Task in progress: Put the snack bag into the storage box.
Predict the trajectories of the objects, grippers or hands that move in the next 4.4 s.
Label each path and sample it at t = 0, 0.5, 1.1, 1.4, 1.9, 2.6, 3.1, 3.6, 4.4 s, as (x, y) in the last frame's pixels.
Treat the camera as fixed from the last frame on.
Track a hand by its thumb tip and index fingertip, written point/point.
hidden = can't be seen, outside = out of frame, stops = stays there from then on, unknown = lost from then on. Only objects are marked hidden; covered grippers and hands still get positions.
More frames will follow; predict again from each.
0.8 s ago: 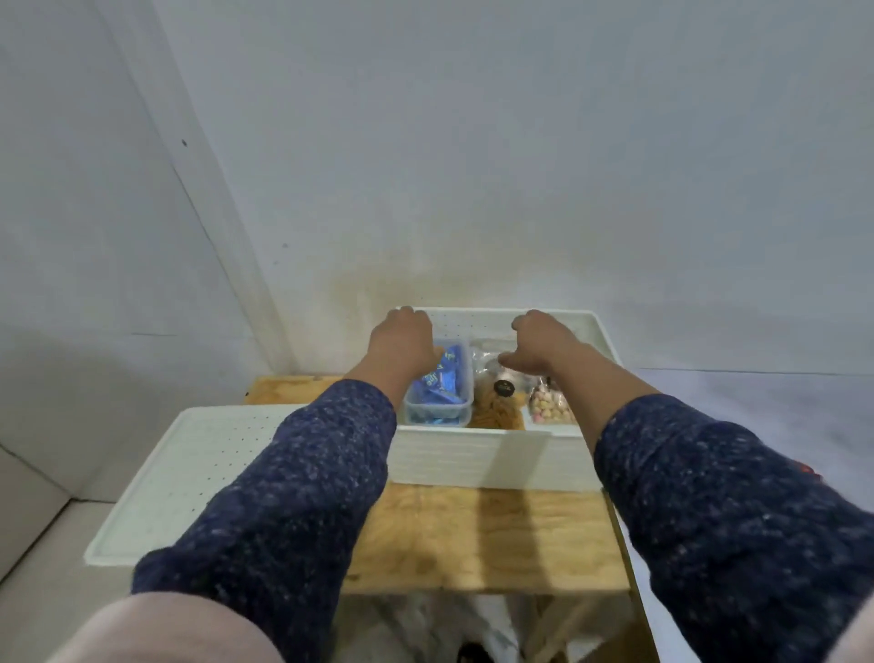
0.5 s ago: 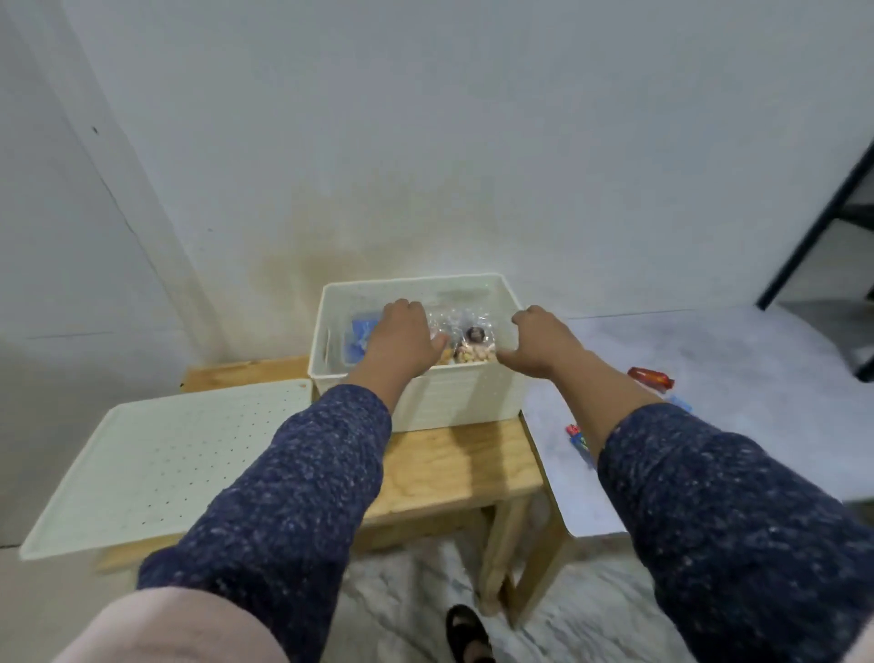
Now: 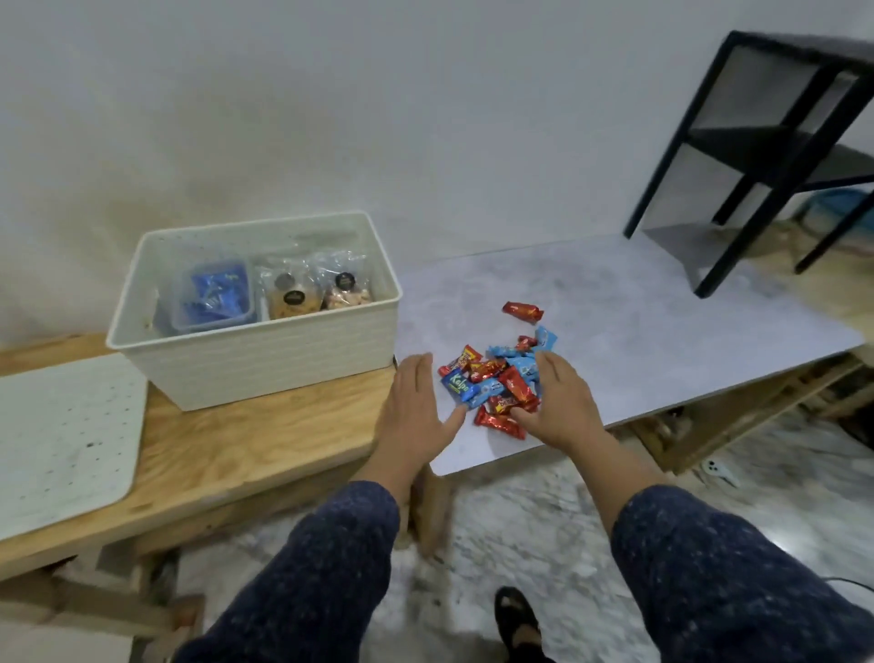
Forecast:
large bunch of red and blue snack packets: (494, 387) (491, 391) (487, 368) (495, 333) (395, 258) (330, 318) stops
small bunch of red, yellow and blue snack packets: (468, 362) (468, 362) (468, 362) (468, 362) (468, 362) (468, 362) (468, 362) (468, 362) (477, 333)
small bunch of red snack packets: (523, 313) (523, 313) (523, 313) (523, 313) (523, 313) (523, 313) (523, 313) (523, 313) (503, 308)
left hand: (464, 401)/(426, 352) (524, 411)/(487, 359) (502, 372)/(486, 353) (505, 339)/(491, 322) (403, 259)/(386, 249) (322, 284)/(294, 250) (431, 262)/(410, 236) (490, 394)/(459, 363) (485, 334)/(476, 326)
right hand: (508, 405)/(540, 350) (520, 399)/(511, 350) (522, 365)/(523, 348) (537, 320)/(536, 303) (419, 244)/(419, 224) (333, 272)/(351, 227) (458, 284)/(482, 251) (507, 405)/(537, 353) (494, 339)/(490, 313)

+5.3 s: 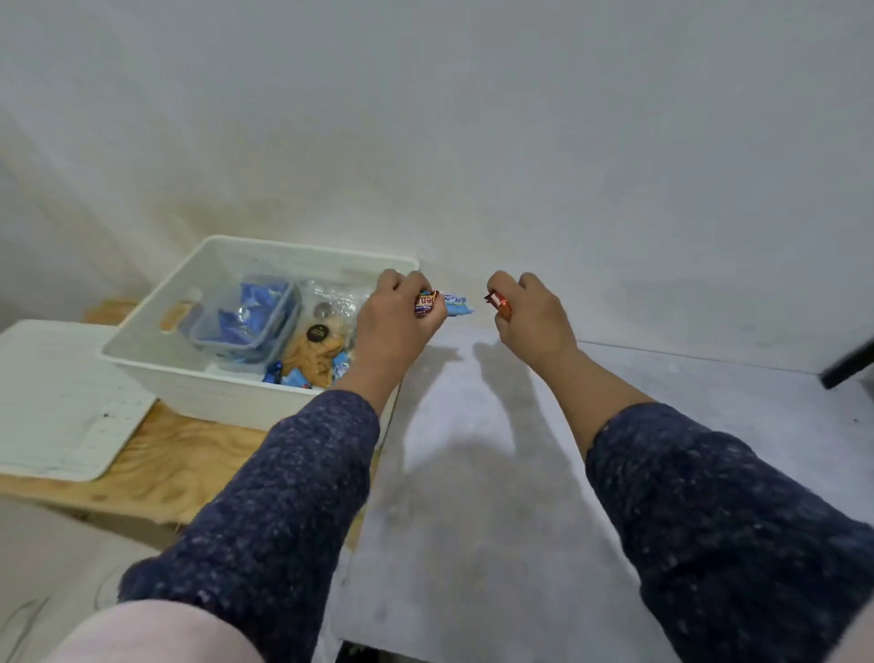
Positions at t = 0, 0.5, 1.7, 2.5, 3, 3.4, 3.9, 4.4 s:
small bunch of red, yellow and blue snack packets: (437, 303) (303, 322) hidden hidden hidden hidden hidden hidden
small bunch of red snack packets: (500, 303) (337, 323) hidden hidden hidden hidden hidden hidden
white perforated box lid: (66, 396) (66, 396) (66, 396) (43, 375) (38, 369) outside (171, 318) (262, 309)
left hand: (437, 300)/(424, 296) (319, 323)/(311, 316) outside (24, 432)/(1, 428) outside outside (139, 356)/(49, 363) (242, 349)/(151, 344)
right hand: (511, 310)/(497, 292) (323, 336)/(336, 310) (10, 438)/(62, 394) (72, 419)/(138, 381) (19, 407)/(74, 350) outside/(24, 289) (224, 346)/(272, 292) (336, 345)/(380, 305)

